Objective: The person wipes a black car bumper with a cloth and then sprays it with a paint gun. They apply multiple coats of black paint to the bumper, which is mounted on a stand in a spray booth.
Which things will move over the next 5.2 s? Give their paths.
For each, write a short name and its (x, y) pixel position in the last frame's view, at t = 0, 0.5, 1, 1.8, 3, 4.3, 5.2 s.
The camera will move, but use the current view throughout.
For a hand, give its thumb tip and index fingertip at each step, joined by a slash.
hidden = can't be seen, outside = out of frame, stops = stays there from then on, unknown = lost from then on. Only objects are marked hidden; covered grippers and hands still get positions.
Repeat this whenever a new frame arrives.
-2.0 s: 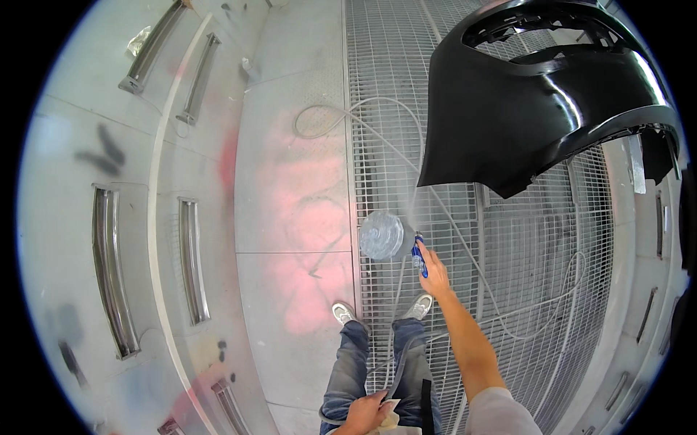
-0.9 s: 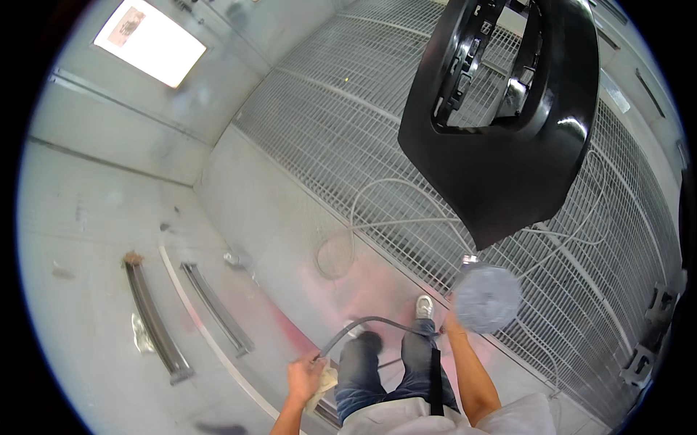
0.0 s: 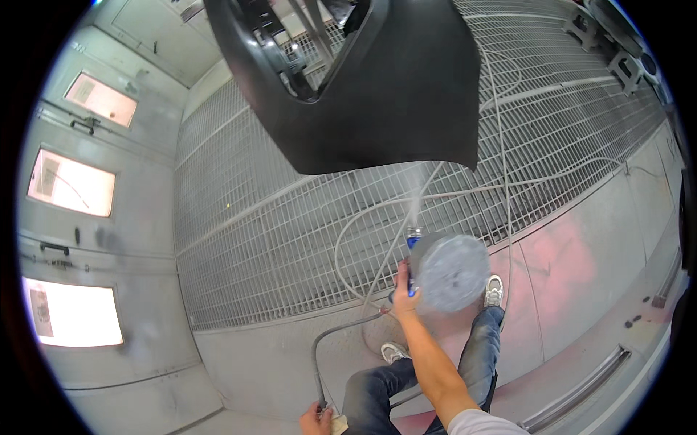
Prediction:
blue spray gun with grey paint cup: (423, 261) (525, 228) (557, 179) hidden hidden (620, 286) (622, 294)
grey air hose: (325, 334) (414, 351) (436, 371) (514, 396) (516, 269) (577, 246) (639, 238)
pale yellow cloth: (339, 424) (348, 423) outside outside (420, 403) hidden (652, 192)
left hand: (329, 407)/(322, 401) (345, 407)/(339, 399) (370, 422)/(364, 412) outside/(380, 433) (403, 378)/(391, 365) (570, 205)/(564, 208) (648, 179)/(642, 175)
right hand: (400, 265)/(406, 260) (490, 250)/(486, 248) (506, 242)/(505, 219) (509, 163)/(499, 160) outside (596, 303)/(593, 304) (608, 346)/(605, 337)

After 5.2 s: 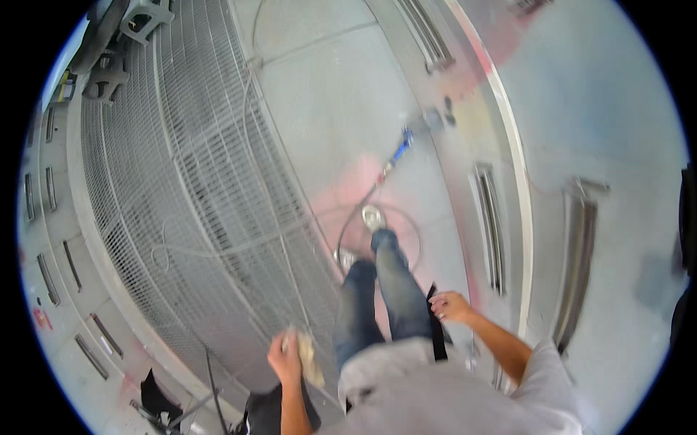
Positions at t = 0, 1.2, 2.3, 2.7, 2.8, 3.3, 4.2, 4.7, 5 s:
pale yellow cloth: (308, 359) (322, 393) (402, 359) (368, 359) (369, 361) (360, 362) (369, 366) (375, 392) (369, 402)
turquoise and white face mask: hidden hidden (440, 305) (387, 297) (382, 298) (356, 306) (366, 311) (399, 349) (394, 357)
left hand: (291, 336)/(288, 334) (293, 378)/(295, 374) (425, 324)/(417, 314) (376, 314)/(375, 315) (373, 317)/(373, 316) (354, 327)/(352, 326) (359, 333)/(356, 334) (378, 366)/(375, 359) (368, 376)/(367, 364)
right hand: (437, 309)/(429, 303) (420, 296)/(418, 289) (463, 313)/(452, 300) (428, 309)/(423, 302) (421, 306)/(419, 299) (427, 305)/(425, 297) (438, 307)/(429, 301) (422, 309)/(420, 304) (441, 306)/(436, 296)

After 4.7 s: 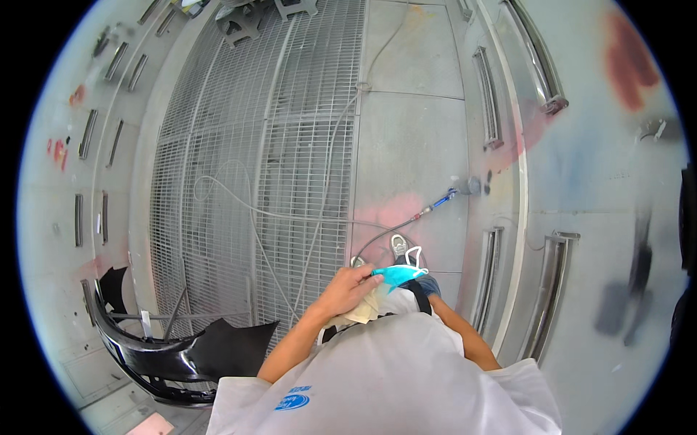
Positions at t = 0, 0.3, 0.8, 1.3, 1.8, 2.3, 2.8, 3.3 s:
pale yellow cloth: (363, 308) (356, 312) (361, 281) (366, 283) (368, 285) (346, 300) (344, 288) (338, 314)
turquoise and white face mask: (399, 274) (395, 273) (386, 249) (364, 235) (364, 235) (373, 249) (372, 243) (388, 255)
left hand: (379, 279)/(376, 280) (369, 281)/(372, 274) (363, 256)/(359, 248) (369, 250)/(367, 244) (362, 246)/(370, 249) (349, 263)/(335, 262) (357, 251)/(345, 243) (349, 280)/(341, 272)
right hand: (411, 305)/(410, 304) (432, 283)/(429, 282) (399, 246)/(399, 242) (375, 259)/(372, 248) (375, 252)/(373, 250) (412, 240)/(412, 239) (404, 260)/(405, 255) (421, 238)/(413, 226)

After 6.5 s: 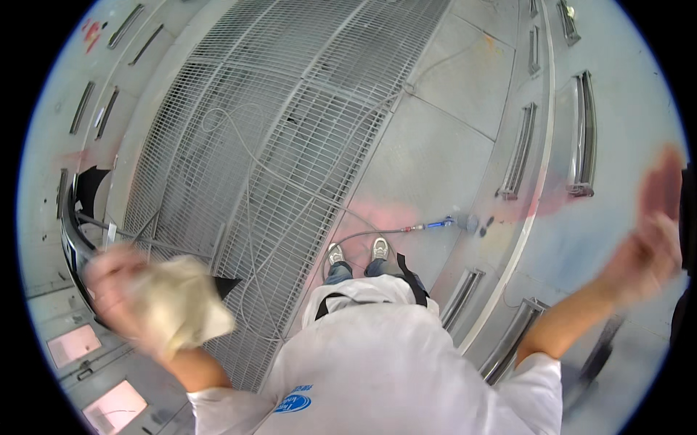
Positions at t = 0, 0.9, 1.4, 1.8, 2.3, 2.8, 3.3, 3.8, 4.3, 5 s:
blue spray gun with grey paint cup: (449, 223) (453, 225) (408, 177) (243, 221) (158, 340) (139, 343) (135, 360) (118, 385) (91, 359) (67, 324)
grey air hose: (365, 233) (363, 246) (329, 249) (321, 300) (330, 346) (338, 347) (287, 367) (229, 389) (179, 372) (139, 338)
pale yellow cloth: (180, 304) (289, 299) (298, 332) (334, 322) (346, 374) (375, 389) (341, 399) (243, 428) (179, 407) (136, 364)
left hand: (134, 288)/(125, 275) (282, 285)/(282, 288) (277, 303)/(277, 307) (326, 304)/(309, 291) (333, 367)/(331, 367) (364, 387)/(365, 387) (328, 399)/(333, 400) (234, 427)/(236, 428) (172, 405)/(173, 405) (132, 358)/(133, 358)

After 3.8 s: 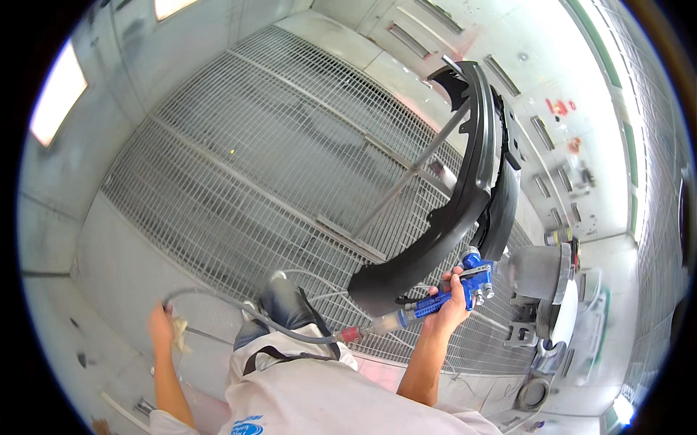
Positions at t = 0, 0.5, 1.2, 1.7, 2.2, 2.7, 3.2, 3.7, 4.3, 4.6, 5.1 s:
blue spray gun with grey paint cup: (476, 277) (456, 127) (446, 33) (448, 35) (434, 56) (431, 49) (465, 22) (477, 35) (450, 102) (406, 163) (316, 290)
grey air hose: (251, 312) (246, 187) (302, 107) (342, 69) (360, 56) (359, 56) (351, 67) (338, 89) (327, 119) (321, 132) (314, 154)
pale yellow cloth: (180, 334) (182, 169) (258, 70) (313, 33) (333, 26) (337, 19) (348, 24) (362, 42) (388, 82) (388, 93) (381, 94)
left hand: (169, 310)/(163, 307) (182, 144)/(180, 144) (269, 65)/(267, 64) (322, 32)/(319, 32) (341, 29)/(335, 28) (347, 25)/(343, 25) (358, 32)/(356, 31) (370, 55)/(370, 54) (390, 88)/(391, 89) (387, 105)/(389, 107) (378, 117)/(382, 116)
right hand: (456, 276)/(465, 268) (441, 128)/(443, 128) (446, 52)/(444, 56) (444, 44)/(445, 49) (427, 59)/(435, 63) (423, 55)/(434, 58) (458, 42)/(457, 44) (460, 56)/(459, 60) (418, 122)/(415, 137) (404, 151)/(397, 162) (322, 281)/(319, 275)

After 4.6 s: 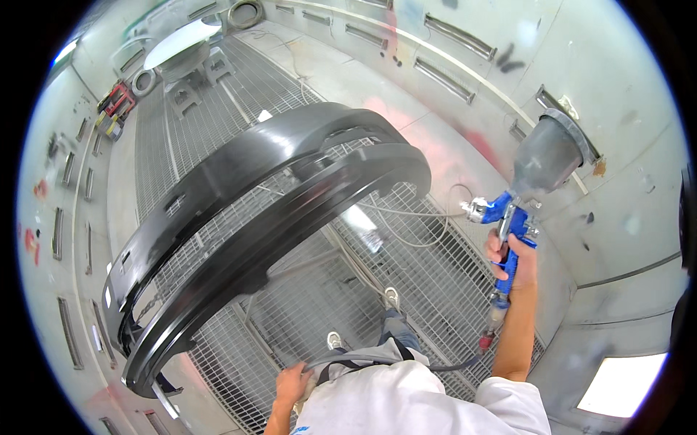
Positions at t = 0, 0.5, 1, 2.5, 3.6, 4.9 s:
blue spray gun with grey paint cup: (512, 221) (475, 198) (476, 153) (104, 337) (98, 374) (426, 413)
grey air hose: (381, 359) (402, 318) (404, 310) (298, 403) (239, 425) (361, 403)
pale yellow cloth: (305, 389) (330, 386) (357, 382) outside outside hidden
left hand: (314, 373)/(306, 371) (353, 353)/(340, 355) (352, 352)/(340, 356) outside outside (300, 423)/(295, 420)
right hand: (509, 233)/(497, 233) (469, 203)/(469, 208) (471, 162)/(468, 164) (121, 355)/(119, 343) (110, 382)/(108, 378) (413, 428)/(407, 409)

